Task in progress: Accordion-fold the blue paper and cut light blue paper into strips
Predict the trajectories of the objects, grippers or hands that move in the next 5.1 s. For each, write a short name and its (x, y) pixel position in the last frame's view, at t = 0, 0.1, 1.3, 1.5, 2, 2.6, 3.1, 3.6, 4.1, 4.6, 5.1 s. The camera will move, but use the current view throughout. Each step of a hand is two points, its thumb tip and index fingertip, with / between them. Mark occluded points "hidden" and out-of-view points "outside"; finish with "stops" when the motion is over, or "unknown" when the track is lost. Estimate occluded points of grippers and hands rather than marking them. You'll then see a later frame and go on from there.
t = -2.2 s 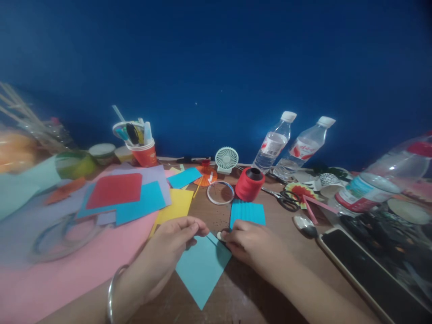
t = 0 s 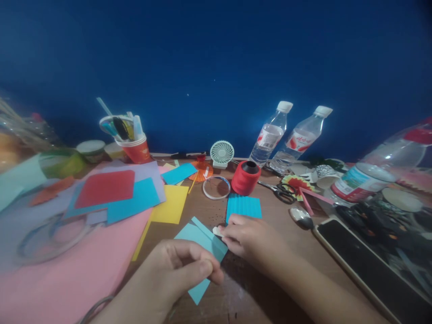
light blue paper sheet: (198, 245) (198, 245) (206, 259) stops
left hand: (215, 260)/(216, 282) (215, 261)/(216, 283) (196, 246)/(200, 223) (196, 244)/(201, 223) (199, 249)/(205, 230) (194, 251)/(205, 234) (198, 256)/(206, 233) (192, 248)/(204, 225) (191, 252)/(206, 231) (189, 256)/(206, 232) (187, 257)/(204, 236)

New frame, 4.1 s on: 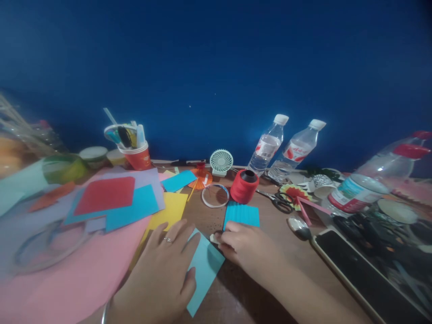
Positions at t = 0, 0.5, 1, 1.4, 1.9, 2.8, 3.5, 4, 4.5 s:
light blue paper sheet: (205, 268) (204, 268) (205, 268) (205, 268) (205, 268) (205, 268) (217, 287) stops
white-handled knife: (214, 238) (213, 236) (211, 234) (209, 233) (208, 233) (206, 231) (243, 210) (228, 218) (219, 229)
left hand: (189, 262)/(205, 240) (187, 266)/(204, 241) (185, 267)/(202, 246) (187, 266)/(202, 248) (187, 269)/(201, 248) (185, 270)/(203, 241) (197, 256)/(206, 246) (197, 255)/(202, 253) (198, 256)/(199, 255)
right hand: (221, 244)/(220, 246) (220, 243)/(217, 243) (219, 240)/(214, 240) (217, 239)/(213, 239) (216, 238)/(211, 237) (212, 238)/(207, 233) (242, 208)/(234, 217) (227, 246)/(223, 230) (228, 263)/(222, 249)

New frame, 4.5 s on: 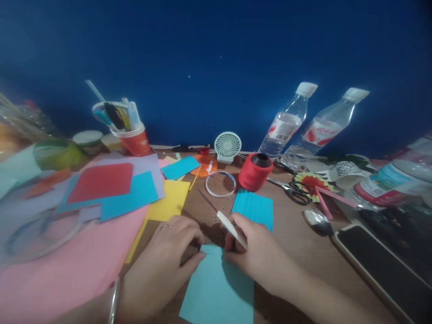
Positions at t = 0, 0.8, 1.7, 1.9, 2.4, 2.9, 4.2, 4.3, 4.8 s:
light blue paper sheet: (219, 288) (220, 286) (218, 288) (219, 290) (221, 295) (225, 297) (225, 294) stops
white-handled knife: (223, 221) (231, 213) (233, 210) (222, 226) (219, 234) (219, 239) (251, 234) (255, 217) (236, 240)
light blue paper strip: (215, 249) (222, 236) (236, 229) (238, 233) (242, 243) stops
left hand: (199, 249)/(200, 248) (197, 251)/(205, 235) (196, 249)/(199, 250) (197, 249)/(199, 253) (203, 258)/(211, 264) (202, 269)/(212, 261) (184, 293)/(214, 259) (181, 298)/(216, 260) (177, 295)/(212, 261)
right hand: (233, 258)/(227, 243) (236, 241)/(237, 232) (240, 241)/(235, 227) (242, 260)/(231, 246) (238, 264)/(225, 248) (233, 253)/(226, 255) (262, 247)/(263, 250) (252, 243)/(249, 240) (247, 261)/(251, 250)

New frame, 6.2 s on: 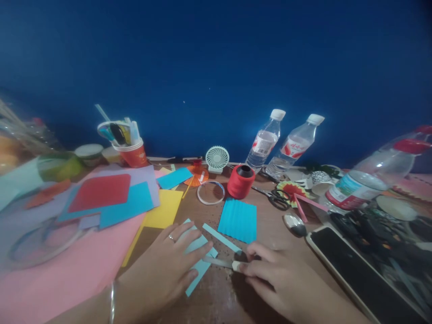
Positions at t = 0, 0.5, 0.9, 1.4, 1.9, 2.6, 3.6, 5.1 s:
white-handled knife: (236, 265) (233, 262) (233, 260) (235, 259) (234, 260) (231, 255) (232, 253) (231, 251)
left hand: (187, 261)/(214, 245) (196, 277)/(220, 255) (193, 274)/(220, 253) (190, 260)/(210, 241) (189, 274)/(217, 256) (185, 273)/(219, 253) (181, 285)/(219, 260) (178, 287)/(217, 257)
right hand: (253, 272)/(241, 277) (248, 267)/(239, 272) (247, 267)/(237, 268) (249, 264)/(243, 271) (251, 265)/(245, 272) (248, 261)/(244, 268) (248, 258)/(247, 267) (248, 258)/(243, 265)

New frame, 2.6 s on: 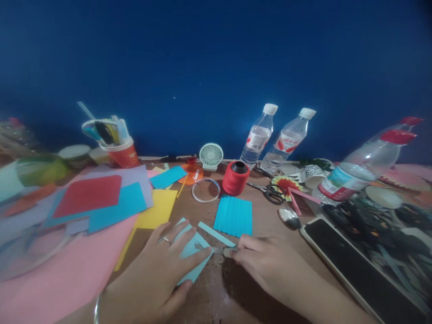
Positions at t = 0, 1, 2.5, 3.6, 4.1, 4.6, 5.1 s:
white-handled knife: (227, 252) (228, 250) (227, 248) (222, 243) (219, 239) stops
left hand: (180, 273)/(215, 251) (177, 286)/(215, 258) (174, 288)/(213, 255) (179, 292)/(214, 255) (178, 295)/(213, 258) (183, 300)/(202, 239) (187, 252)/(196, 229)
right hand: (244, 257)/(241, 264) (244, 254)/(243, 263) (244, 254)/(240, 261) (237, 248)/(236, 256) (233, 244)/(231, 250) (235, 244)/(232, 251) (237, 243)/(235, 250)

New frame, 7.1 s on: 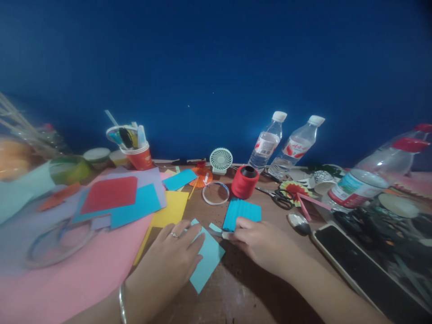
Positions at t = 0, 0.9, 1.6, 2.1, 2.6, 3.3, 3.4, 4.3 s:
white-handled knife: (225, 235) (224, 233) (223, 232) (223, 232) (222, 230) (219, 228) (218, 227) (214, 224)
left hand: (197, 251)/(206, 240) (185, 256)/(201, 254) (199, 249)/(208, 237) (198, 249)/(207, 232) (200, 251)/(207, 234) (200, 249)/(207, 238) stops
right hand: (240, 240)/(239, 246) (237, 237)/(232, 242) (237, 235)/(231, 241) (235, 235)/(228, 239) (233, 233)/(228, 238) (227, 231)/(224, 235) (226, 230)/(223, 234) (222, 226)/(216, 230)

